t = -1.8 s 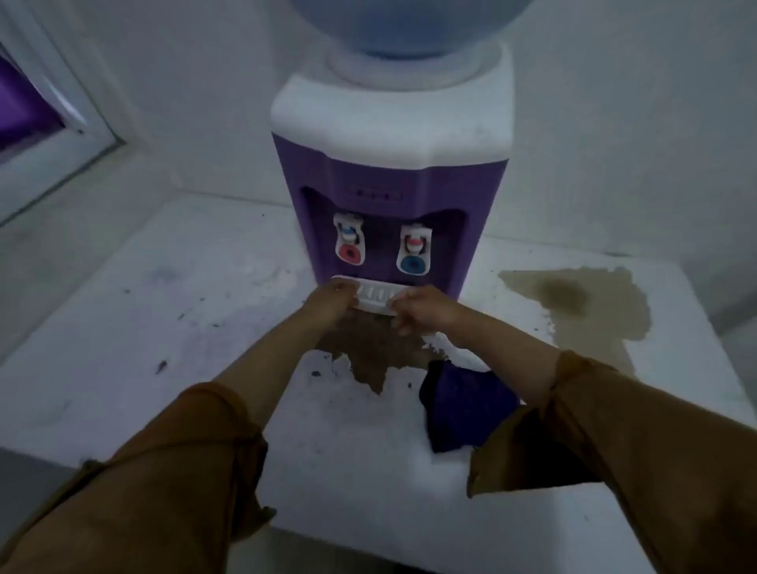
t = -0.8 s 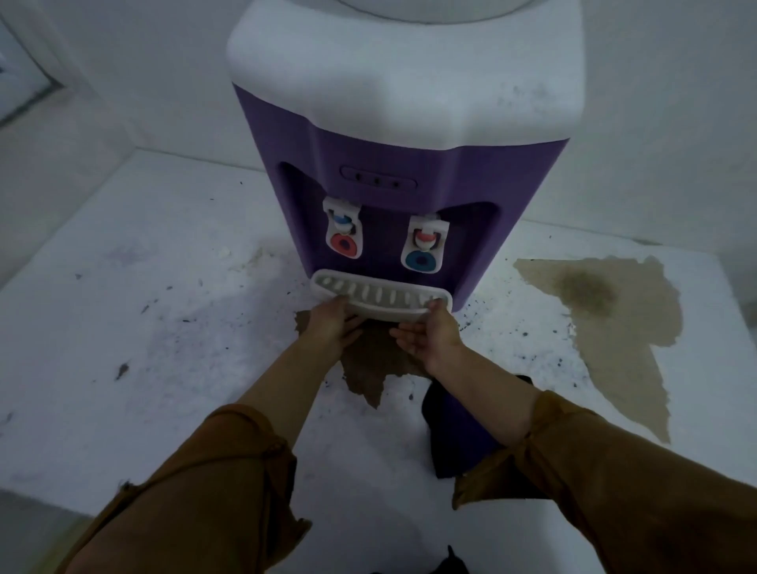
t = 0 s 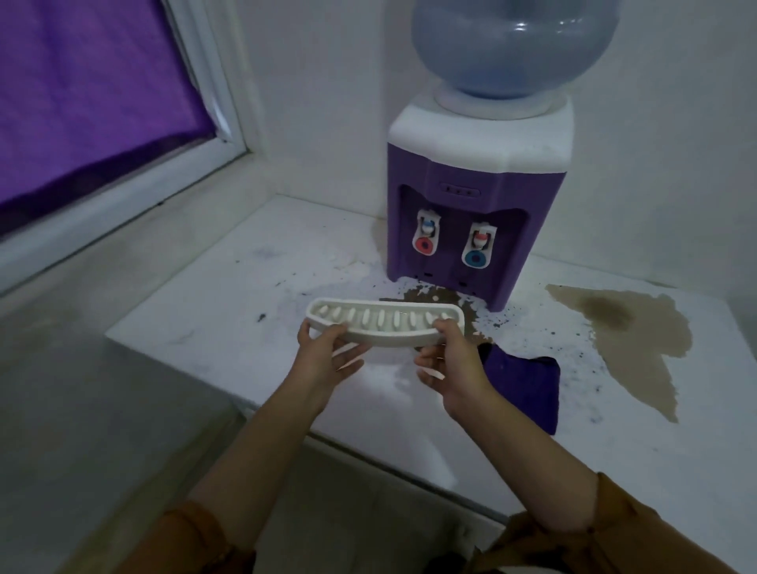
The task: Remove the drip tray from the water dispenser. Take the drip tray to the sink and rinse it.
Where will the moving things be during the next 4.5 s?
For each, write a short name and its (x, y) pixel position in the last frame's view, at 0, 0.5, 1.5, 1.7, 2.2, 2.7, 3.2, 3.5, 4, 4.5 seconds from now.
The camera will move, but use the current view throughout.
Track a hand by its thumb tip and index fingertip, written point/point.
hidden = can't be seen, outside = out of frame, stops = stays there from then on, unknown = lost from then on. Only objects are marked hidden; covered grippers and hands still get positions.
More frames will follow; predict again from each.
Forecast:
white slotted drip tray: (384, 321) (340, 370) outside outside hidden hidden hidden hidden hidden hidden
left hand: (348, 326)/(323, 310) (292, 389)/(275, 377) outside outside unknown
right hand: (432, 321)/(424, 334) (393, 358)/(383, 350) outside outside unknown

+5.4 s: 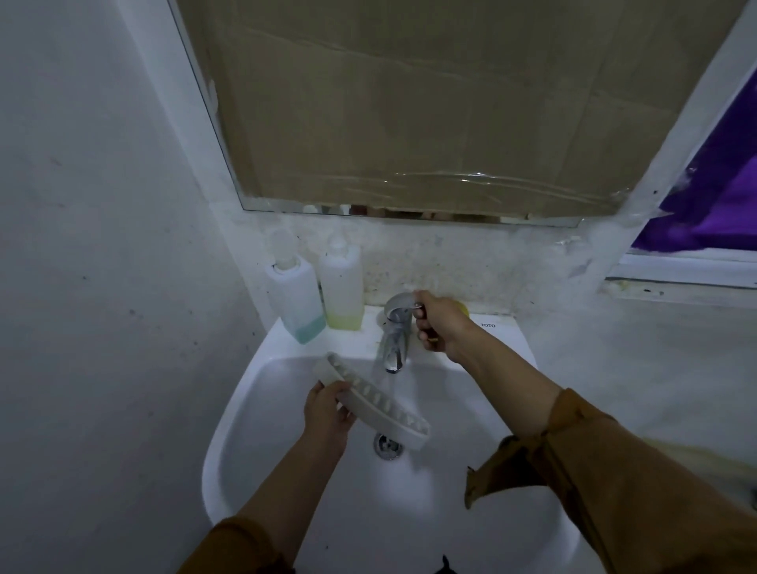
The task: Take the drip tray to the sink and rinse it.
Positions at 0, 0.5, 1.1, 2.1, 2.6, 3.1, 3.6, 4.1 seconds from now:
white slotted drip tray: (374, 401) (345, 383) (426, 415) (378, 411) (346, 423) (381, 449) (432, 555) outside
left hand: (351, 388)/(343, 374) (328, 372)/(319, 358) (390, 392)/(392, 390) (349, 392)/(347, 387) (353, 407)/(333, 387) (393, 471)/(371, 441) (403, 530)/(366, 502) outside/(446, 543)
right hand: (417, 293)/(421, 311) (418, 297)/(417, 312) (423, 295)/(417, 312) (442, 338)/(429, 361) (402, 468)/(408, 459) (427, 556)/(420, 565) outside outside

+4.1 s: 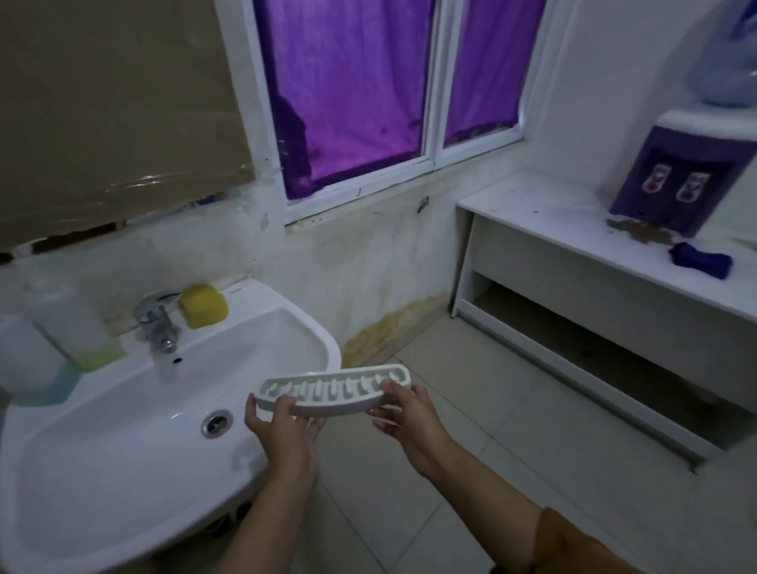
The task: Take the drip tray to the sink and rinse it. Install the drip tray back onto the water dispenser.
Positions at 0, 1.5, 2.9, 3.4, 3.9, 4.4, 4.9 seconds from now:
white slotted drip tray: (334, 391) (666, 256) (663, 205) (662, 199) (654, 213) (653, 216) (651, 221)
left hand: (298, 398)/(257, 387) (633, 253)/(604, 244) (644, 199)/(626, 200) (642, 198)/(632, 196) (638, 210)/(622, 213) (636, 213)/(620, 214) (631, 215)/(622, 220)
right hand: (380, 382)/(387, 383) (713, 257)/(711, 261) (685, 206)/(680, 211) (681, 203)/(684, 200) (672, 215)/(673, 214) (671, 219)/(670, 219) (669, 221)/(665, 228)

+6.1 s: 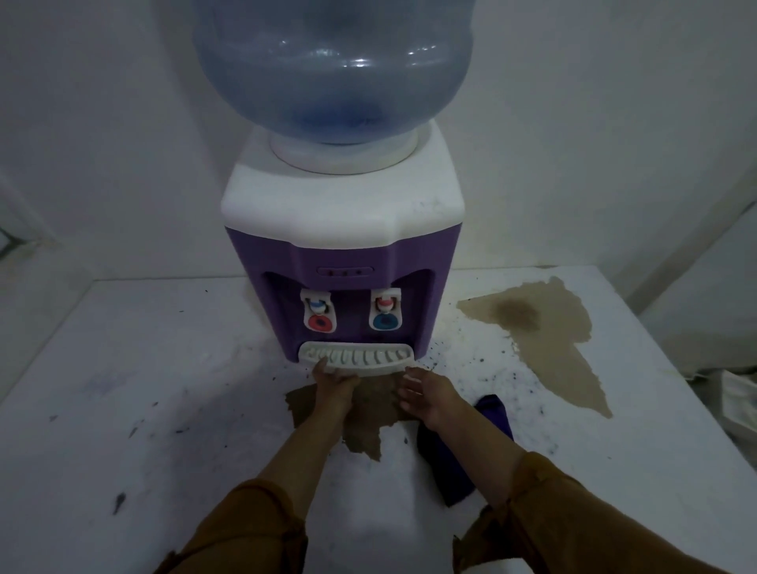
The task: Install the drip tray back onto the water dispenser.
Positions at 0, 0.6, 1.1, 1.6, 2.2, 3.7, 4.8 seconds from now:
left hand: (356, 373)/(327, 356) (332, 361)/(334, 364) (327, 350)/(310, 366) (327, 329)/(326, 339) (328, 341)/(330, 347) (330, 353)/(326, 361) (332, 345)/(324, 354)
right hand: (405, 376)/(399, 376) (390, 361)/(392, 362) (388, 350)/(404, 350) (379, 342)/(389, 350) (381, 346)/(387, 350) (384, 349)/(390, 350) (382, 351)/(389, 358)

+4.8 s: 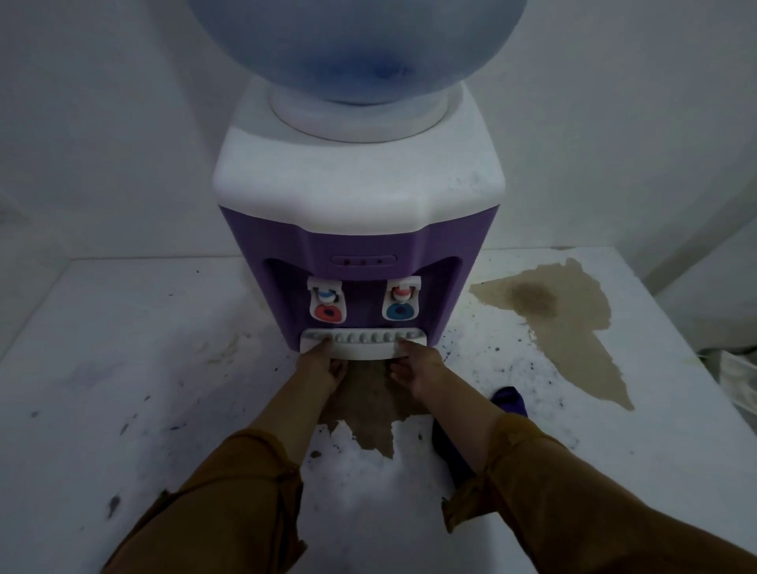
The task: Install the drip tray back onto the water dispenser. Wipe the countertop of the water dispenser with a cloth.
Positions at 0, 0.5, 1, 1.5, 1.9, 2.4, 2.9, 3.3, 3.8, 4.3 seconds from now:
left hand: (338, 335)/(329, 343) (338, 342)/(327, 343) (334, 345)/(334, 350) (331, 347)/(307, 354) (395, 358)/(371, 345) (543, 407)/(507, 365) (608, 444)/(583, 402) (610, 423)/(593, 388) (595, 402)/(596, 376) (587, 409)/(592, 382)
right hand: (393, 341)/(398, 347) (390, 348)/(399, 351) (387, 344)/(392, 350) (401, 358)/(403, 358) (448, 371)/(442, 372) (584, 420)/(575, 418) (627, 443)/(623, 441) (618, 431)/(618, 421) (620, 417)/(620, 410) (599, 414)/(608, 399)

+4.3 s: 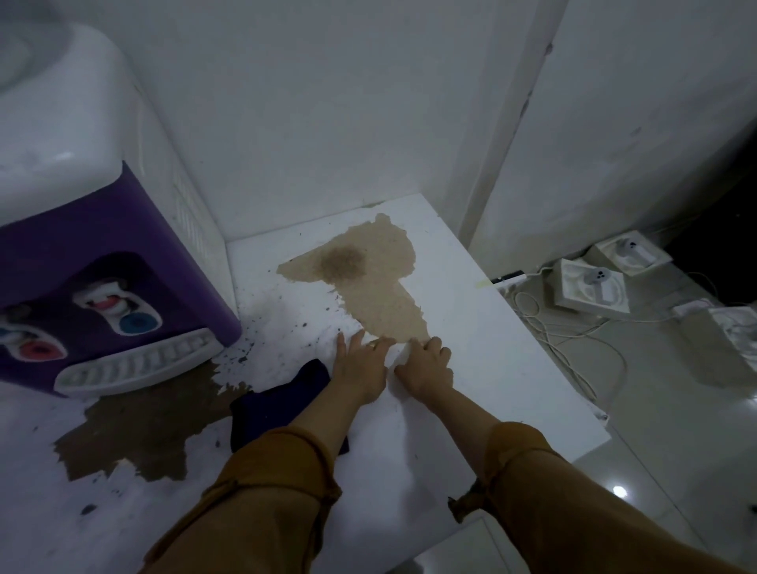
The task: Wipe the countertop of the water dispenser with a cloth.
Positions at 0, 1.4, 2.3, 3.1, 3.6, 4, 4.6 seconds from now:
dark purple cloth: (282, 408) (287, 420) outside outside outside outside outside
left hand: (383, 358)/(390, 330) (272, 430)/(268, 393) outside outside outside outside outside
right hand: (397, 359)/(411, 341) (274, 433)/(289, 389) outside/(82, 569) outside outside outside outside

